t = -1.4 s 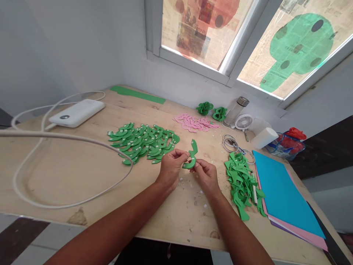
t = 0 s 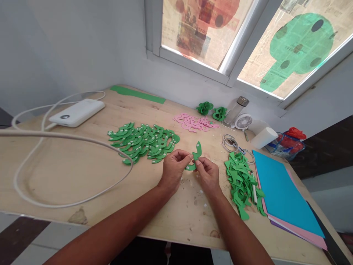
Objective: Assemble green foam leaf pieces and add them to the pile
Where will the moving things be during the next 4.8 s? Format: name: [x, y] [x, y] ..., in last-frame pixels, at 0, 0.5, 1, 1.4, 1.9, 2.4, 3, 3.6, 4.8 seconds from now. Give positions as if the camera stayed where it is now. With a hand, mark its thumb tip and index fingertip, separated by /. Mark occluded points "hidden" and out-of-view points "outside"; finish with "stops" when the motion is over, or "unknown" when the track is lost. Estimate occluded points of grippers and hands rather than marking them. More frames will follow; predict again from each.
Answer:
green curved foam leaf piece: [196, 156] [196, 156] [195, 157] [194, 157] [195, 158] [194, 160] [196, 162] [197, 167] [198, 169]
left hand: [194, 155]/[190, 158] [191, 152]/[193, 153] [195, 155]/[193, 158] [194, 154]/[193, 158] [196, 157]/[196, 157] [196, 158]/[193, 161] [198, 160]/[194, 163] [201, 166]/[195, 169] [199, 168]/[197, 171]
right hand: [196, 163]/[191, 163] [197, 162]/[191, 164] [195, 164]/[190, 165] [195, 163]/[191, 167] [195, 163]/[191, 167] [195, 165]/[191, 170] [202, 159]/[197, 162] [200, 160]/[199, 164] [204, 159]/[199, 160]

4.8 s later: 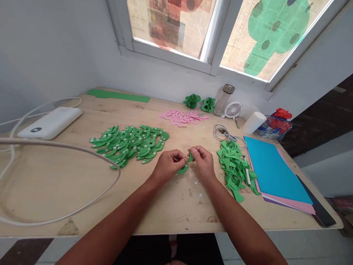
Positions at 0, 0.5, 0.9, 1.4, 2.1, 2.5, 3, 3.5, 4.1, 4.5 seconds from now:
green curved foam leaf piece: [188, 161] [189, 161] [192, 153] [192, 153] [187, 160] [186, 156] [186, 151] [191, 146] stops
left hand: [189, 161]/[187, 164] [190, 161]/[188, 165] [187, 159]/[186, 163] [186, 160]/[187, 163] [188, 159]/[186, 162] [186, 154]/[184, 156] [184, 150]/[184, 152] [189, 159]/[188, 154] [187, 155]/[184, 156] [186, 155]/[185, 158]

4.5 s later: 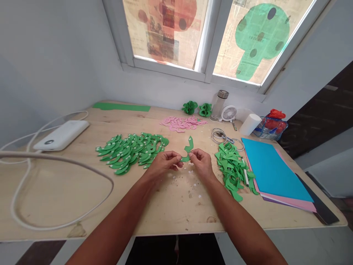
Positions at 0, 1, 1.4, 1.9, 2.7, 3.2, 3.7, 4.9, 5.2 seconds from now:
green curved foam leaf piece: [188, 149] [182, 152] [183, 153] [183, 154] [182, 153] [183, 153] stops
left hand: [183, 158]/[182, 160] [183, 156]/[181, 159] [184, 158]/[182, 160] [185, 158]/[182, 158] [183, 156]/[180, 155] [182, 154]/[179, 151] [184, 159]/[188, 158] [182, 158]/[184, 160] [182, 158]/[184, 161]
right hand: [189, 154]/[189, 157] [184, 160]/[184, 163] [184, 160]/[185, 164] [185, 160]/[185, 163] [185, 159]/[185, 161] [185, 159]/[186, 161] [186, 157]/[186, 158] [187, 159]/[184, 161] [186, 160]/[184, 161]

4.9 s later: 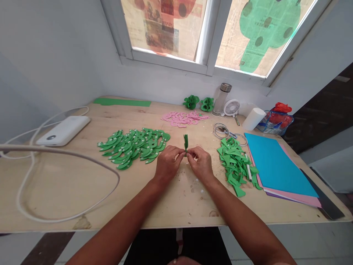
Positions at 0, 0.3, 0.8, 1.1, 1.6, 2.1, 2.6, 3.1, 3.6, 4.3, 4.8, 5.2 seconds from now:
green curved foam leaf piece: [186, 146] [186, 146] [186, 146] [186, 146] [186, 146] [186, 146] [179, 153] [184, 157] [182, 161] [184, 159] [184, 161] [183, 162]
left hand: [184, 153]/[186, 155] [184, 153]/[186, 155] [183, 154]/[185, 156] [183, 154]/[185, 155] [181, 153]/[182, 155] [177, 148]/[178, 150] [182, 150]/[181, 146] [186, 152]/[186, 148] [184, 150]/[183, 155] [182, 151]/[184, 152] stops

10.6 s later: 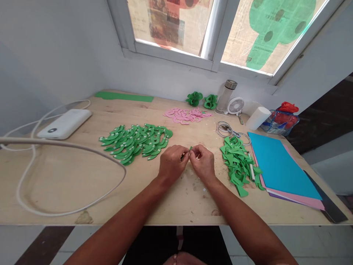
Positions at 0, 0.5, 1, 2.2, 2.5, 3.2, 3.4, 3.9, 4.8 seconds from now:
green curved foam leaf piece: [189, 153] [187, 158] [185, 157] [187, 162] [186, 161] [189, 156] [192, 155] [191, 153] [197, 147]
right hand: [192, 152]/[190, 155] [193, 153]/[193, 155] [197, 151]/[194, 150] [190, 152]/[191, 153] [190, 151]/[191, 152] [194, 148]/[195, 149] [197, 146]/[197, 148] [193, 149]/[192, 150] [199, 145]/[198, 144]

